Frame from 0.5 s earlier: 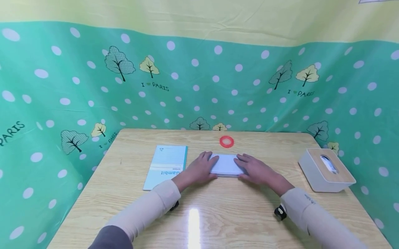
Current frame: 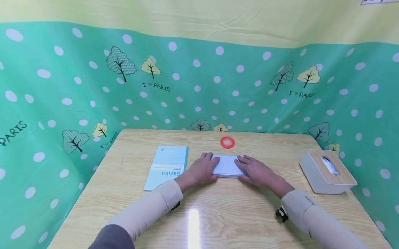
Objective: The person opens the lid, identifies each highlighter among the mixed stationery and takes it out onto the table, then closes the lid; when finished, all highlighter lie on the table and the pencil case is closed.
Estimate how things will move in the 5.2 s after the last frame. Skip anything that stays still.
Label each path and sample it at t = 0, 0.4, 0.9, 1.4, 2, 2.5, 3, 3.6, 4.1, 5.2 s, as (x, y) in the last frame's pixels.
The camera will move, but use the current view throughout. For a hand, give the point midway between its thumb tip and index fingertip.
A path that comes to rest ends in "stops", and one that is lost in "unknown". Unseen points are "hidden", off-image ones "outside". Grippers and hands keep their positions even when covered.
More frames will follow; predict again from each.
left hand: (218, 167) (217, 167) (217, 166) (208, 162) stops
right hand: (235, 170) (235, 170) (236, 168) (238, 162) (244, 148) (246, 140) (248, 140) (248, 144) (234, 158) (230, 163)

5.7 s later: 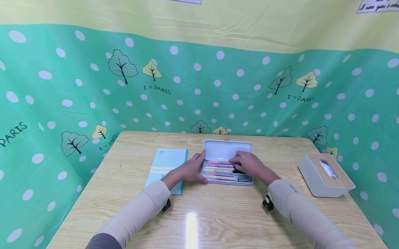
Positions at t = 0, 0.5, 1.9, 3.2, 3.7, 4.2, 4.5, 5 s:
coral pink highlighter: (223, 163) (226, 160) (258, 161) (267, 167) stops
right hand: (230, 165) (235, 163) (265, 164) (275, 169) (274, 167) (261, 161) (249, 162) (233, 165)

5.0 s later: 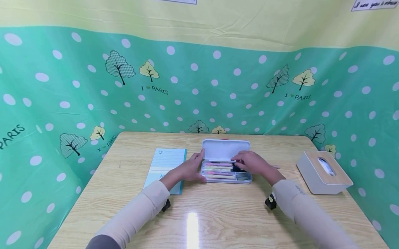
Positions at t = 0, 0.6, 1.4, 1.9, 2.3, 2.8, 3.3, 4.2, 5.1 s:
purple highlighter: (219, 165) (219, 165) (220, 163) (228, 161) (236, 160) (248, 162) (262, 165) (268, 169) (268, 169)
right hand: (232, 164) (224, 167) (226, 165) (235, 163) (243, 162) (258, 164) (271, 167) (276, 171) (276, 170)

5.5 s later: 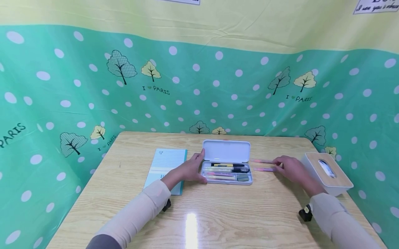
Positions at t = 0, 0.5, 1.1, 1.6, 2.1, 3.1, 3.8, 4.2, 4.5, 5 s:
yellow highlighter: (219, 168) (219, 168) (219, 168) (219, 168) (219, 168) (237, 161) (257, 162) (264, 164) (266, 166) (267, 167)
right hand: (272, 167) (253, 164) (232, 166) (228, 170) (228, 169) (248, 163) (269, 165) (275, 166) stops

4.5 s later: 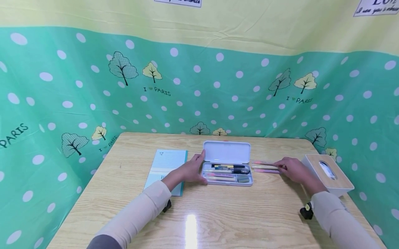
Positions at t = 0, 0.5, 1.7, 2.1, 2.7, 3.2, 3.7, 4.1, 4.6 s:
right hand: (276, 168) (277, 169) (269, 167) (257, 165) (237, 167) (226, 172) (226, 173) (226, 173) (232, 171)

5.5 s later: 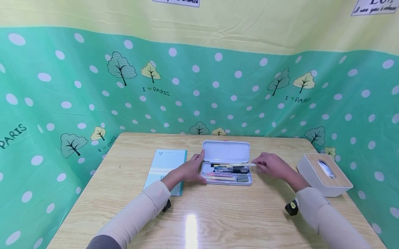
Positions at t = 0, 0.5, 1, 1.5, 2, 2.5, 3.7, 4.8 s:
pale blue-green highlighter: (243, 165) (256, 165) (264, 166) (267, 168) stops
right hand: (254, 166) (266, 166) (274, 167) (275, 168) (276, 168) (273, 167) (243, 172) (228, 181)

